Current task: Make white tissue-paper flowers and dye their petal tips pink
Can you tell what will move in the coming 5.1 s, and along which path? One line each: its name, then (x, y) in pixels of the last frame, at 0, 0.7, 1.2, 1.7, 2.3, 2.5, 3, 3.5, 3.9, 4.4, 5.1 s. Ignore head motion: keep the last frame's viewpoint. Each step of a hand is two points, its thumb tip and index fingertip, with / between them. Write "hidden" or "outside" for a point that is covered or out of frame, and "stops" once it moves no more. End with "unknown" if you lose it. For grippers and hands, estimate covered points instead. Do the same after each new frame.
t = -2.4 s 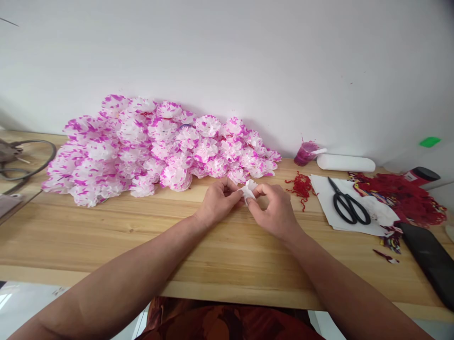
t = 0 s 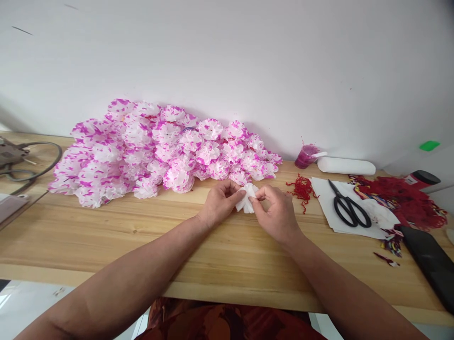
white tissue-paper flower: (247, 197) (249, 196) (249, 194) (247, 197) (246, 196) (245, 197) (244, 198) (254, 188) (254, 188) (249, 190) (251, 195)
left hand: (249, 191)/(240, 195) (250, 192)/(241, 194) (246, 194)/(238, 195) (247, 191)/(239, 194) (244, 188)/(234, 193) (248, 187)/(238, 192) (246, 187)/(238, 192) (258, 198)/(244, 194) (249, 193)/(245, 196) stops
right hand: (254, 198)/(257, 201) (255, 196)/(258, 202) (252, 197)/(256, 200) (253, 197)/(255, 203) (254, 196)/(255, 201) (253, 197)/(253, 201) (251, 198)/(251, 201) (259, 187)/(262, 192) (260, 188)/(261, 191) (260, 199)/(256, 186) (262, 196)/(255, 190)

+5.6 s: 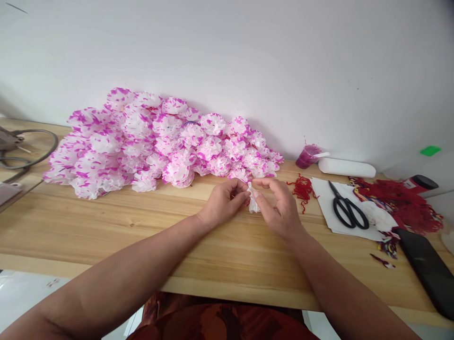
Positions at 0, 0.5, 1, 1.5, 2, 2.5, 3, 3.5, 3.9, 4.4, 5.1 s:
right hand: (258, 193)/(255, 181) (260, 190)/(259, 189) (258, 192)/(255, 187) (256, 197)/(251, 192) (256, 193)/(256, 196) (257, 196)/(255, 196) (257, 196)/(255, 196) (257, 196)/(254, 196) (256, 195)/(253, 196) (256, 196)/(252, 194) (254, 192)/(252, 190)

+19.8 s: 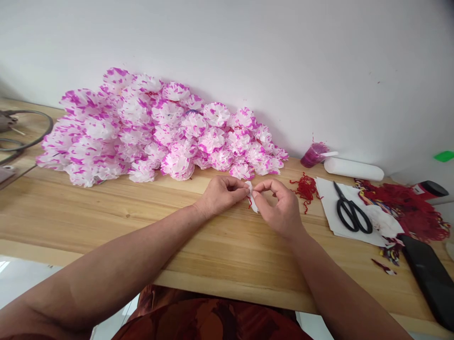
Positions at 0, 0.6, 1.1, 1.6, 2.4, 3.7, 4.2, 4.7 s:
white tissue-paper flower: (252, 196) (251, 195) (253, 194) (251, 194) (253, 188) (252, 186) (254, 186) (248, 181)
left hand: (251, 191)/(250, 193) (248, 192)/(250, 194) (248, 193)/(250, 194) (252, 181)/(245, 186) (249, 189)/(243, 192) (252, 185)/(241, 186) (247, 186)/(238, 187) (246, 179)/(235, 182)

